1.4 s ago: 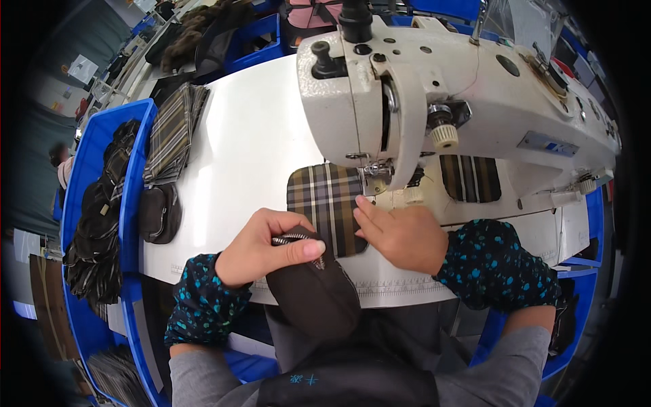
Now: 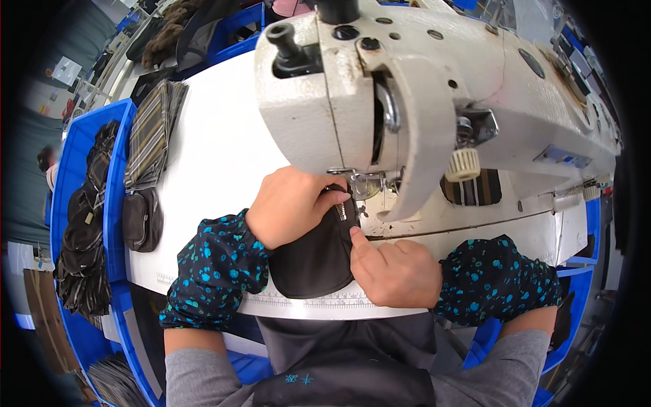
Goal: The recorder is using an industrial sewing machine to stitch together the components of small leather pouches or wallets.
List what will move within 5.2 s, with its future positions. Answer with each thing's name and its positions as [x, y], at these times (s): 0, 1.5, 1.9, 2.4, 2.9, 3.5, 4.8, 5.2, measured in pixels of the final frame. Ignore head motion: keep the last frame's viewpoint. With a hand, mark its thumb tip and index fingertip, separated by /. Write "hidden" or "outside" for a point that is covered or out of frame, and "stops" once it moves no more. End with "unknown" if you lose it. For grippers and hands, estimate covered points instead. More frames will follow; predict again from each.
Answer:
dark brown zippered pouch piece: [312, 249] [316, 206] [317, 202] [313, 186] [322, 184] [312, 191] [314, 198] [320, 199]
left hand: [338, 197]/[337, 190] [332, 159]/[332, 142] [323, 153]/[325, 137] [320, 209]/[332, 188] [326, 221]/[327, 207] [343, 232]/[354, 206] [332, 200]/[340, 183] [333, 203]/[338, 183]
right hand: [362, 260]/[368, 250] [369, 225]/[365, 210] [373, 219]/[367, 206] [365, 204]/[369, 202] [379, 223]/[381, 220] [371, 227]/[375, 228] [368, 236]/[374, 238] [369, 236]/[375, 239]

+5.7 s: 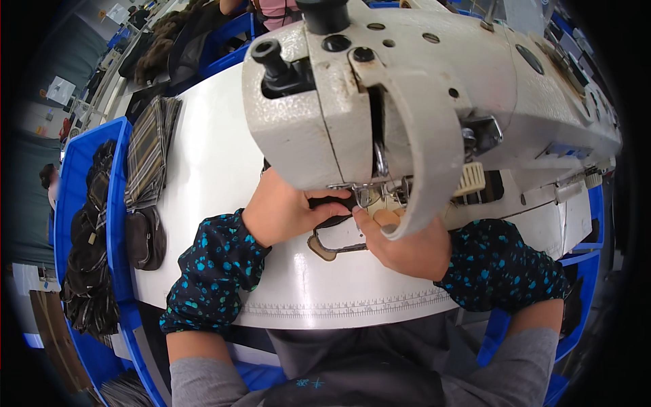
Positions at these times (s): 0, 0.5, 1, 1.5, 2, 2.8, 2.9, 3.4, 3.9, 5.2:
dark brown zippered pouch piece: [317, 201] [301, 177] [303, 206] [294, 233] [307, 249] [320, 230] [310, 216] [310, 207] [313, 202] [308, 208]
left hand: [338, 214]/[341, 194] [340, 202]/[341, 188] [344, 193]/[343, 171] [317, 188]/[317, 180] [340, 197]/[326, 183] [339, 253]/[341, 216] [336, 260]/[345, 222] [328, 236]/[339, 220] [333, 225]/[333, 215] [340, 240]/[347, 215]
right hand: [375, 230]/[358, 211] [378, 212]/[365, 198] [378, 224]/[364, 209] [369, 233]/[353, 216] [374, 239]/[378, 238] [374, 243]/[381, 244] [372, 238]/[379, 237] [370, 226]/[373, 215] [374, 227]/[380, 227] [370, 242]/[374, 240]

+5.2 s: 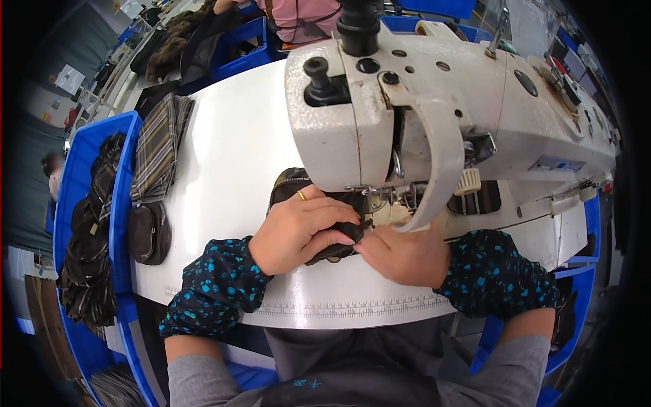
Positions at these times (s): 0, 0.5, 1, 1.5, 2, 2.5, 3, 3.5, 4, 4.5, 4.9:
dark brown zippered pouch piece: [316, 212] [314, 218] [312, 204] [314, 198] [311, 195] [311, 199] [322, 215] [317, 235] [318, 242] stops
left hand: [345, 243]/[353, 219] [346, 257]/[357, 233] [349, 230]/[359, 211] [346, 221]/[350, 206] [349, 225]/[350, 208] [345, 202]/[341, 188] [335, 204]/[330, 189] [336, 198]/[331, 183] [338, 196]/[331, 182] [346, 198]/[340, 181] [343, 199]/[340, 185]
right hand: [374, 247]/[377, 245] [375, 269]/[373, 256] [378, 247]/[380, 239] [380, 247]/[364, 223] [379, 244]/[368, 223] [379, 244]/[379, 239] [372, 243]/[379, 242] [372, 244]/[378, 243] [374, 252]/[376, 249] [376, 237]/[372, 230] [377, 239]/[364, 221]

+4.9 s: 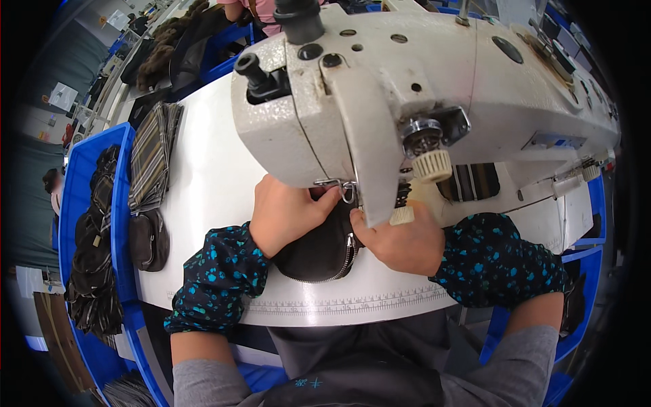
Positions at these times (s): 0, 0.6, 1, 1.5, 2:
dark brown zippered pouch piece: [314, 240] [317, 226] [313, 220] [313, 217] [307, 216]
left hand: [334, 194]/[330, 180] [343, 257]/[341, 208] [332, 239]/[349, 213] [326, 234]/[343, 219] [323, 250]/[350, 228]
right hand: [371, 233]/[357, 215] [361, 217]/[352, 207] [358, 213]/[360, 213] [358, 259]/[357, 246] [366, 267]/[368, 251]

